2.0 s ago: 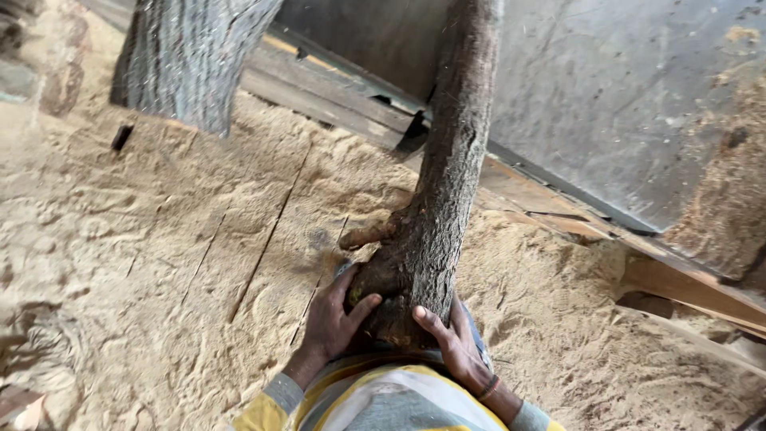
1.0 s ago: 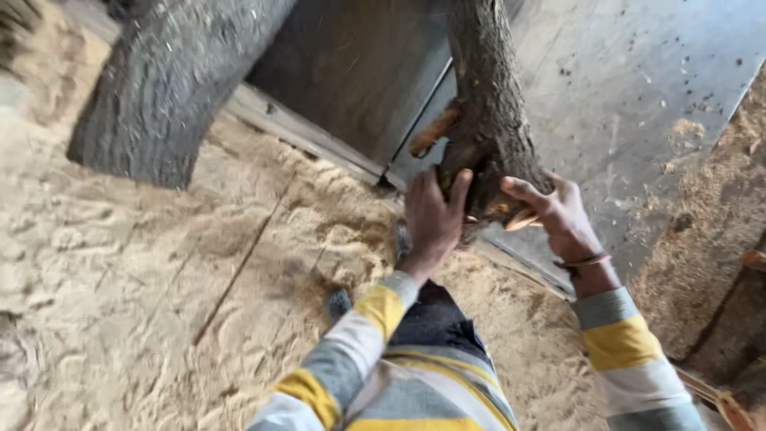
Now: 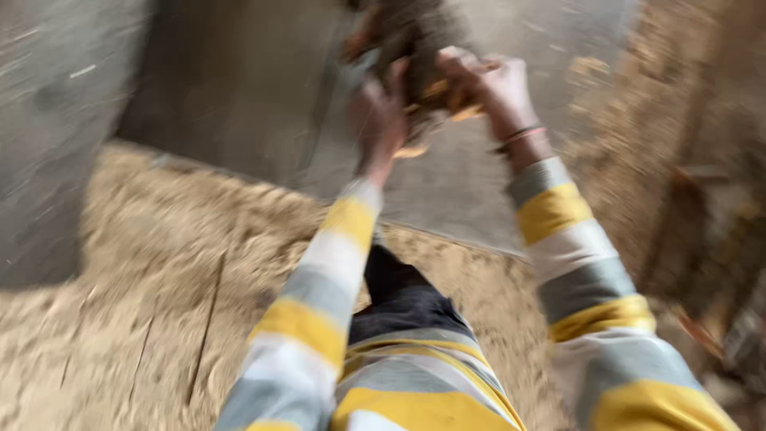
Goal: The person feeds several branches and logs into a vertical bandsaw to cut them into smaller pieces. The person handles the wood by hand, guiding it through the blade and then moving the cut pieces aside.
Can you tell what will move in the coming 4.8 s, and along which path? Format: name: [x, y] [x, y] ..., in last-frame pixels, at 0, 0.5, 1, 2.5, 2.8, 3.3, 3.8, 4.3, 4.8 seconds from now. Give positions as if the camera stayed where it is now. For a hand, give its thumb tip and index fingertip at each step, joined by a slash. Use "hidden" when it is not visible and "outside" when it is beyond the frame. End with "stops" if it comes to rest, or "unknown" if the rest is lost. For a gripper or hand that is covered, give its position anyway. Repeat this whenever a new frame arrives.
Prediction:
dark knobby log with stub: [413, 48] [489, 6] [701, 57] hidden hidden hidden hidden hidden hidden
large forked log with split bark: hidden [738, 259] [738, 259] [567, 196] [496, 218] [523, 211] [419, 182] [313, 285] [177, 287]
left hand: [402, 62]/[383, 67] outside [737, 341]/[692, 338] [449, 290]/[417, 276] [374, 354]/[334, 278] [386, 363]/[349, 288] [402, 413]/[389, 370] outside outside/[189, 427]
right hand: [449, 57]/[453, 77] [633, 129]/[668, 109] [692, 241]/[744, 247] [472, 281]/[453, 268] [446, 305]/[395, 277] [458, 300]/[430, 280] [407, 362]/[412, 355] outside/[303, 391] outside/[199, 370]

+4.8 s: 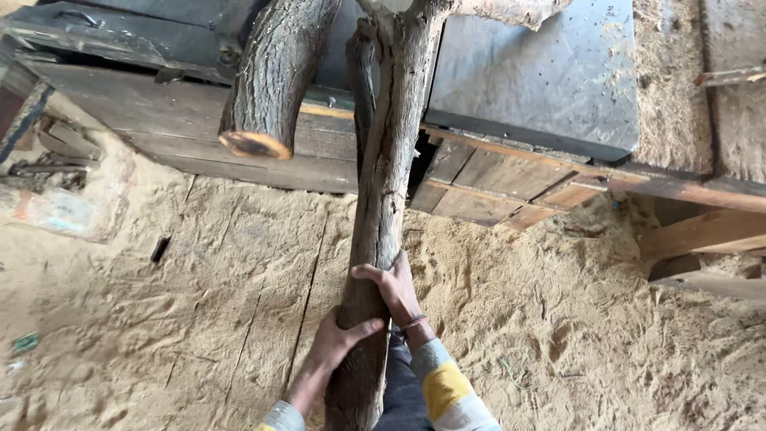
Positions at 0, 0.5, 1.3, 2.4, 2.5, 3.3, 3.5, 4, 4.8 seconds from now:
large forked log with split bark: [385, 180] [390, 170] [395, 151] [416, 203] [425, 205] [460, 212] [489, 189] [471, 126] [449, 71]
left hand: [377, 327]/[366, 314] [384, 266]/[370, 257] [382, 246]/[365, 231] [436, 324]/[394, 297] [459, 331]/[413, 303] [541, 358]/[480, 300] [539, 318]/[480, 260] [394, 229]/[369, 205] [365, 147]/[339, 92]
right hand: [358, 270]/[385, 251] [393, 255]/[388, 251] [383, 220]/[367, 229] [432, 289]/[417, 297] [453, 294]/[430, 303] [505, 309]/[465, 306] [524, 280]/[489, 271] [415, 183]/[415, 185] [390, 92]/[390, 114]

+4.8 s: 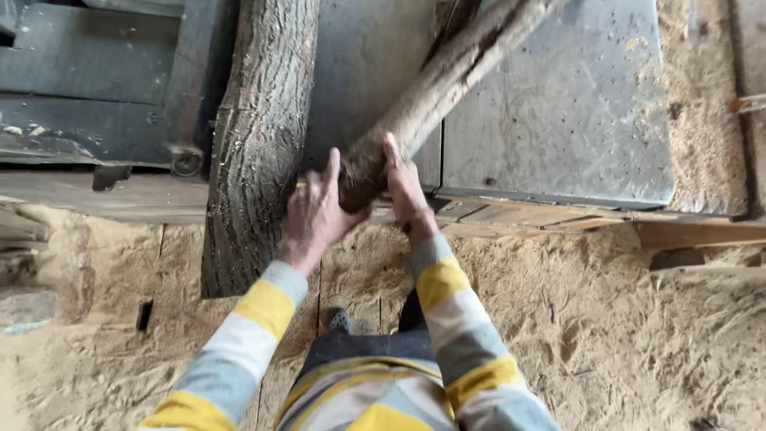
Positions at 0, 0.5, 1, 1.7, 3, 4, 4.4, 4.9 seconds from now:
large forked log with split bark: [449, 78] [427, 66] [408, 60] [377, 14] hidden hidden hidden hidden
thin crooked forked branch: [750, 103] [750, 103] [750, 103] [750, 103] outside [515, 175] [487, 185] [401, 166]
left hand: [370, 213]/[328, 148] [382, 165]/[338, 109] [380, 147]/[336, 96] [380, 50]/outside [601, 181]/[592, 157] [450, 328]/[436, 289] [408, 353]/[396, 309] [369, 360]/[349, 326]
right hand: [392, 137]/[387, 148] [391, 118]/[391, 116] [386, 104]/[384, 107] [449, 163]/[451, 162] outside [413, 363]/[421, 370] [373, 380]/[375, 377] [347, 386]/[342, 391]

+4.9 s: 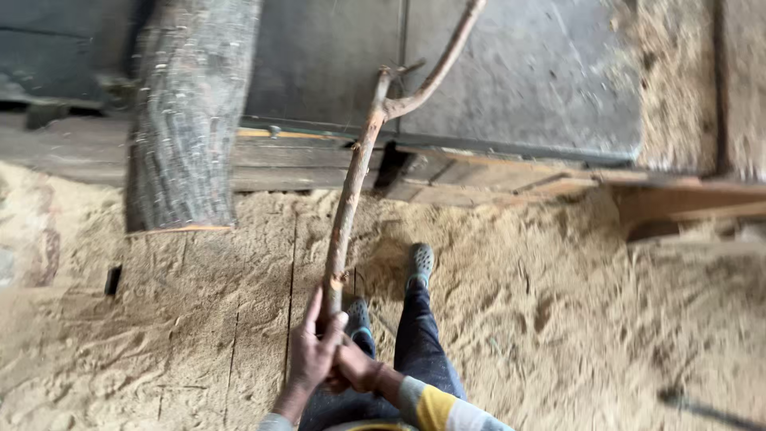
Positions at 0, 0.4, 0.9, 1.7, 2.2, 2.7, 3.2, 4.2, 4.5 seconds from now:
thin crooked forked branch: [373, 126] [293, 85] [283, 49] [446, 26] [462, 13] outside [434, 8] hidden hidden
left hand: [339, 321]/[320, 289] [275, 253]/[255, 224] [321, 139]/[319, 128] [462, 108]/[450, 89] [442, 95]/[433, 83] [448, 77]/[442, 71] [416, 100]/[411, 89] [553, 102]/[532, 70] [542, 124]/[526, 96]
right hand: [320, 352]/[316, 357] [266, 278]/[261, 299] [313, 181]/[313, 191] [463, 114]/[466, 88] [443, 115]/[454, 82] [455, 85]/[455, 64] [423, 115]/[436, 90] [676, 21]/[657, 27] [665, 24]/[650, 32]

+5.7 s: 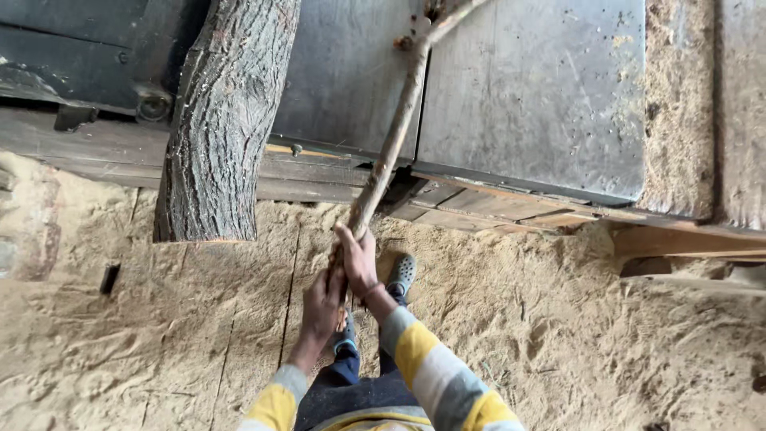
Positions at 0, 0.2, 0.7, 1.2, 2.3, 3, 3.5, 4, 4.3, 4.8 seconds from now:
thin pale branch with orange cuts: [401, 120] [379, 108] [436, 79] [506, 78] [613, 73] hidden hidden hidden hidden hidden
straight branch with forked tip: hidden hidden hidden hidden hidden outside outside [751, 52] [563, 92] [440, 96]
slender curved tan branch: hidden hidden hidden hidden hidden outside outside outside [688, 94] [619, 99]
long bent grey branch: hidden hidden hidden hidden hidden outside outside outside [741, 111] [641, 127]
left hand: [338, 272]/[347, 274] [329, 239]/[337, 250] [464, 206]/[438, 171] [512, 199]/[477, 154] [577, 113]/[568, 89] outside outside/[755, 157] [622, 153]/[607, 153] [479, 204]/[450, 204] [385, 191]/[357, 196]
right hand: [339, 225]/[344, 230] [330, 193]/[332, 204] [430, 170]/[448, 143] [489, 148]/[500, 150] [648, 220]/[641, 218] outside outside [742, 151]/[725, 156] [616, 201]/[607, 206] [547, 197]/[539, 204]

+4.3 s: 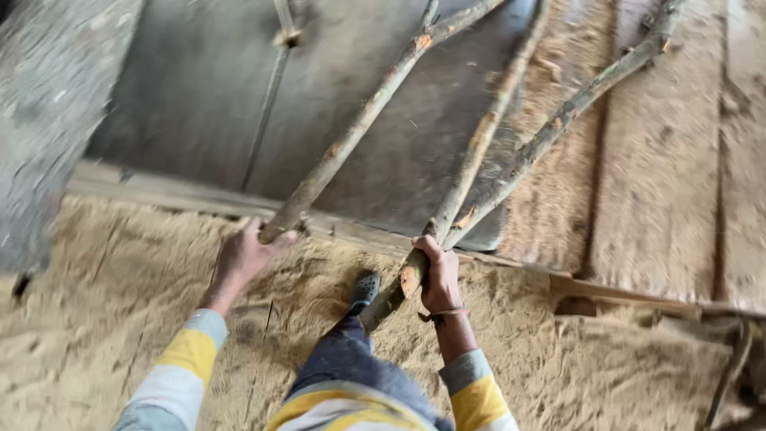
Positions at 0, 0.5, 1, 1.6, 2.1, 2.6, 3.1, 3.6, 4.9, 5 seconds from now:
straight branch with forked tip: [361, 126] [208, 135] [193, 110] [147, 68] hidden hidden hidden hidden hidden hidden
slender curved tan branch: [486, 129] [388, 138] [347, 150] [313, 151] [177, 169] [179, 172] [171, 137] [308, 136] hidden hidden
long bent grey branch: [533, 150] [403, 170] [366, 173] [317, 177] [306, 198] [312, 197] [312, 198] [364, 228] [350, 229] [340, 239]
left hand: [291, 242]/[268, 240] [182, 229]/[162, 232] [188, 184]/[157, 186] [266, 221]/[259, 222] [119, 285]/[106, 262] [132, 323]/[108, 290] [161, 221]/[173, 219] [306, 198]/[335, 220] [268, 338]/[290, 358] [257, 357]/[274, 385]
right hand: [421, 244]/[420, 247] [330, 240]/[332, 246] [297, 239]/[303, 243] [228, 240]/[243, 240] [257, 261]/[259, 263] [265, 269]/[269, 272] [274, 264]/[277, 267] [330, 320]/[340, 321] [285, 314]/[289, 318] [275, 325]/[281, 329]

